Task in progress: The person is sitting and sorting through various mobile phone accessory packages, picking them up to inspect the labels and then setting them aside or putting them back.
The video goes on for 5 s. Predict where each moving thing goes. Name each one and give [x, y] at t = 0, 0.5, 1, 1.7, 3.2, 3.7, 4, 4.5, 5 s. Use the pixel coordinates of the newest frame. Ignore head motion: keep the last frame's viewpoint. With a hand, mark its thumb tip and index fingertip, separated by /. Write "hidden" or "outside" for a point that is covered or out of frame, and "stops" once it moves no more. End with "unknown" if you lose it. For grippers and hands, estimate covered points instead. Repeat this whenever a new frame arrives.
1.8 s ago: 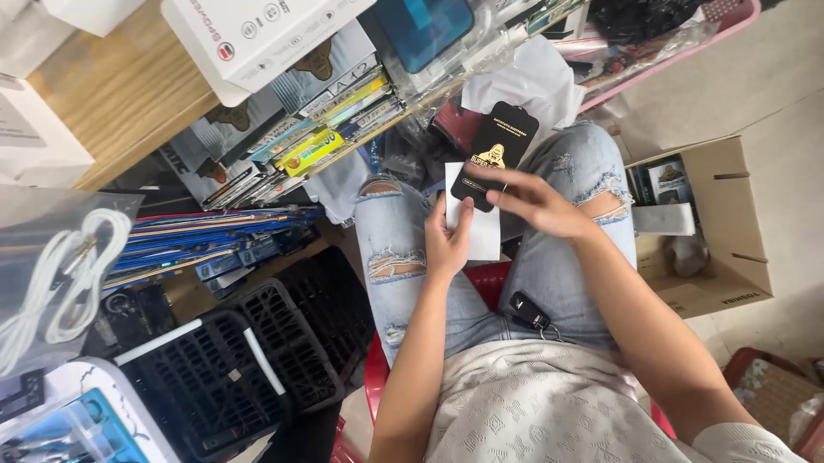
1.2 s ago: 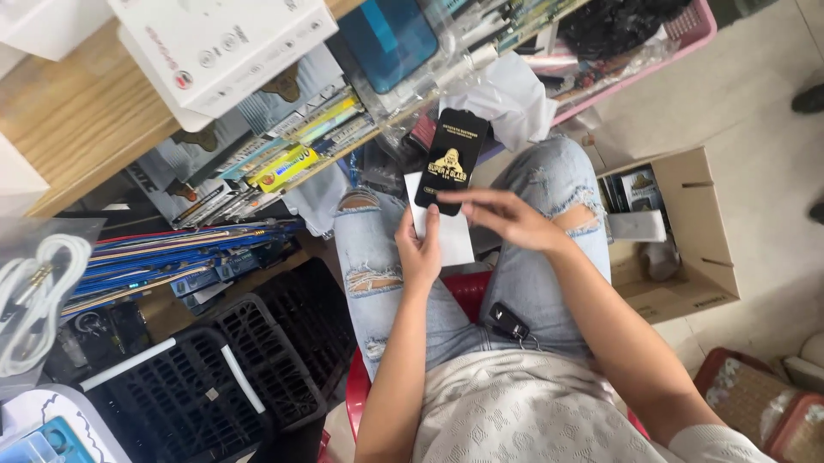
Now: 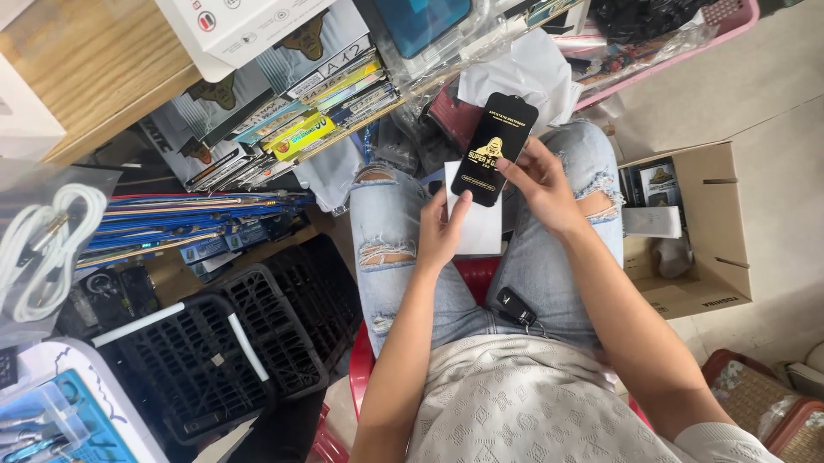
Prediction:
black screen protector with gold print: [493, 149] [544, 115] [529, 123] [509, 147] hidden hidden hidden hidden hidden
white paper sleeve: [475, 216] [472, 206] [477, 205] [483, 212] [670, 223] [657, 220] hidden hidden hidden
stack of white sleeved screen protectors: [651, 221] [651, 221] [651, 221] [651, 221] hidden hidden [660, 220] [669, 228] [662, 290]
left hand: [475, 192]/[477, 187] [467, 191]/[470, 203] [474, 187]/[476, 197] [478, 199]/[484, 197] [476, 188]/[490, 193] [490, 193]/[497, 200] [486, 194]/[494, 202] [475, 182]/[483, 190] [678, 236]/[703, 260]
right hand: [494, 159]/[494, 150] [545, 134]/[551, 116] [525, 145]/[532, 125] [518, 152]/[539, 105] [693, 235]/[703, 235] [664, 236]/[674, 234] [657, 235]/[686, 223] [672, 236]/[682, 233] [705, 281]/[694, 273]

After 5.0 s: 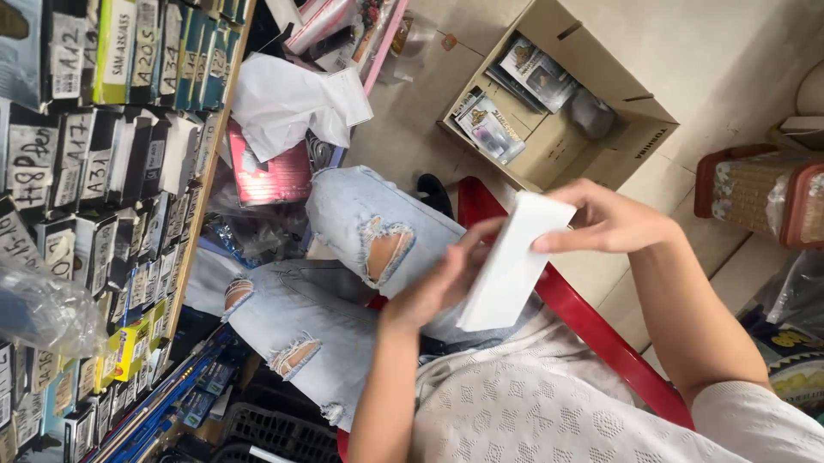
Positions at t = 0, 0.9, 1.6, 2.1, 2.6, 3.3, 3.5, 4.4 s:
stack of white sleeved screen protectors: [515, 261] [484, 252] [316, 307] [280, 315] [276, 304] hidden hidden hidden
anti-static screen protector box: [488, 127] [487, 132] [414, 263] [345, 333] [328, 355] [319, 326] [323, 324] [327, 327]
left hand: [450, 254]/[517, 227] [436, 228]/[486, 205] [258, 303]/[267, 259] [228, 331]/[227, 288] [236, 322]/[231, 283] [307, 305]/[294, 275] [307, 304]/[297, 272] [304, 320]/[300, 275]
right hand: [535, 244]/[519, 244] [497, 148]/[510, 132] [454, 282]/[458, 262] [385, 342]/[388, 311] [368, 360]/[371, 333] [353, 321]/[361, 315] stops

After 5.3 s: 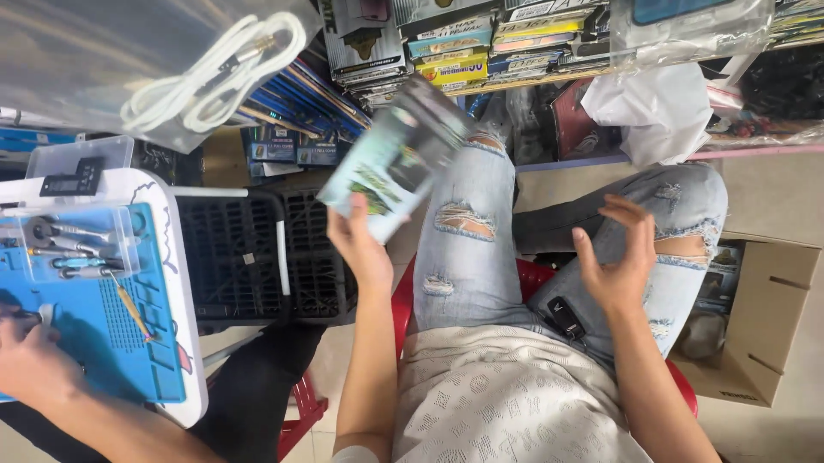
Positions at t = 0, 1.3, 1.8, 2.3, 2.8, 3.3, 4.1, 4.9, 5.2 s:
anti-static screen protector box: [395, 159] [350, 43] stops
anti-static screen protector box: hidden hidden hidden hidden [638, 269] [638, 268] [733, 284] [610, 199] [604, 190]
left hand: [364, 188]/[355, 175] [406, 101]/[437, 144] [520, 168]/[508, 203] [526, 164]/[521, 205] [537, 172]/[528, 216] [540, 169]/[531, 212] [527, 161]/[522, 197] [540, 180]/[549, 169] [532, 164]/[539, 155]
right hand: [577, 226]/[602, 209] [502, 234]/[506, 229] [502, 226]/[507, 221] [737, 229]/[735, 230] [624, 292]/[638, 291] [629, 275]/[648, 279] [728, 317]/[746, 316] [679, 183]/[661, 183] [669, 175]/[647, 188]

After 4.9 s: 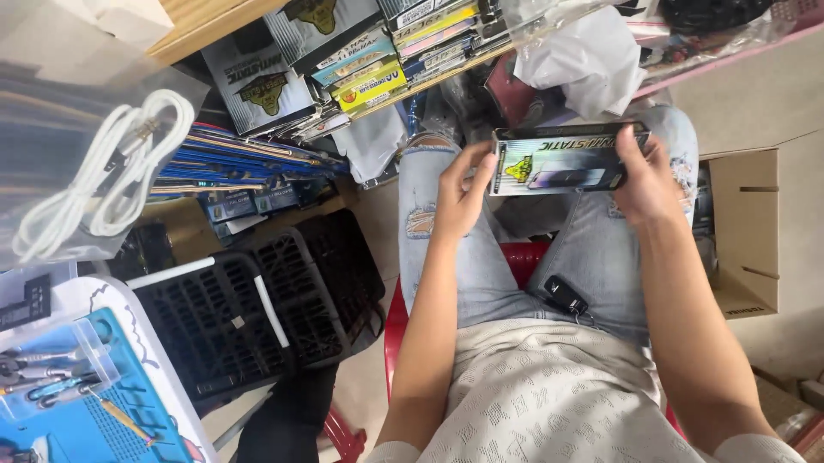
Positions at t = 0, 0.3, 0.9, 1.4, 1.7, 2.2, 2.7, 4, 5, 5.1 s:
anti-static screen protector box: [566, 159] [558, 153] [552, 150] [565, 150] [566, 150] [569, 152] [569, 154] [545, 177] [586, 155] [599, 145]
left hand: [493, 161]/[499, 147] [481, 148]/[486, 136] [475, 148]/[479, 135] [498, 159]/[482, 137] [497, 161]/[484, 146] [498, 165]/[488, 151] [500, 169]/[482, 161] [444, 151]/[489, 129] [475, 149]/[510, 132] [492, 150]/[512, 135]
right hand: [627, 125]/[612, 129] [616, 119]/[601, 138] [606, 108]/[592, 136] [619, 133]/[601, 138] [623, 137]/[601, 137] [627, 133]/[603, 137] [626, 132]/[603, 129] [563, 235]/[624, 105] [578, 191]/[687, 80] [616, 171]/[720, 75]

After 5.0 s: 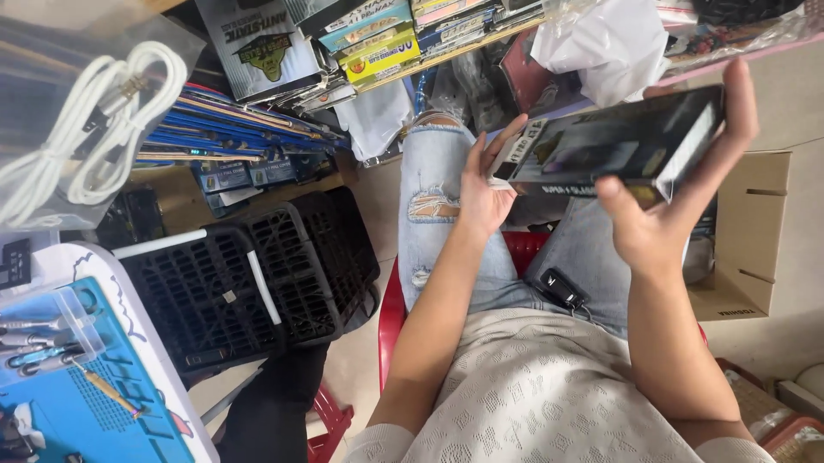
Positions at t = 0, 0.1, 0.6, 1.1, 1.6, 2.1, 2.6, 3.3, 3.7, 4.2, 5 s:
anti-static screen protector box: [605, 148] [626, 139] [790, 143] [777, 243] [689, 249] [659, 233] [657, 189] [690, 197] hidden hidden hidden
stack of white sleeved screen protectors: hidden [507, 171] [576, 167] [580, 199] [577, 201] [576, 201] [583, 197] [576, 216] [543, 239] [534, 249] [544, 254]
left hand: [486, 133]/[524, 117] [504, 135]/[526, 121] [538, 150]/[539, 126] [558, 167]/[557, 146] [561, 167]/[558, 147] [563, 164]/[553, 145] [569, 161]/[560, 145] [552, 180]/[553, 162] [527, 176]/[546, 159] [537, 249]/[530, 218] [546, 247]/[520, 197]
right hand: [601, 187]/[735, 73] [644, 168]/[773, 69] outside outside/[774, 225] [745, 218]/[701, 214] [678, 222]/[660, 233] [677, 184]/[669, 188] [807, 155]/[781, 150] [540, 247]/[546, 208] [562, 231]/[580, 203] [640, 221]/[654, 196]

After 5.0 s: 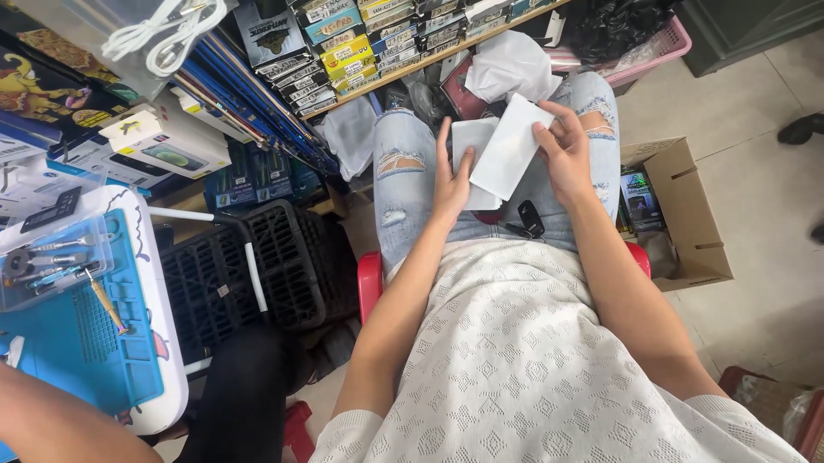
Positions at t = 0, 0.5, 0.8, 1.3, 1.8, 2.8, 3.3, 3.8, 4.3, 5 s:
stack of white sleeved screen protectors: [474, 157] [486, 170] [488, 173] [486, 174] [488, 183] [479, 181] [489, 185] [483, 178] stops
white paper sleeve: [511, 147] [512, 164] [510, 176] [509, 172] [502, 188] [489, 186] [497, 187] [491, 183] stops
black screen protector with gold print: hidden hidden hidden [546, 114] [535, 128] [499, 126] [510, 131] [502, 120] [511, 128] [500, 120]
left hand: [471, 144]/[446, 113] [510, 166]/[503, 161] [521, 179]/[509, 168] [516, 172]/[508, 171] [510, 169]/[508, 171] [480, 151]/[482, 162] [486, 158]/[497, 158] [483, 149]/[486, 156] [493, 154]/[496, 154] [479, 152]/[488, 155]
right hand: [537, 125]/[541, 105] [546, 117]/[536, 122] [524, 130]/[525, 136] [554, 108]/[549, 112] [550, 106]/[544, 108] [492, 156]/[482, 125] [552, 106]/[544, 86] [492, 148]/[474, 144] [512, 128]/[508, 98] [514, 129]/[508, 102]

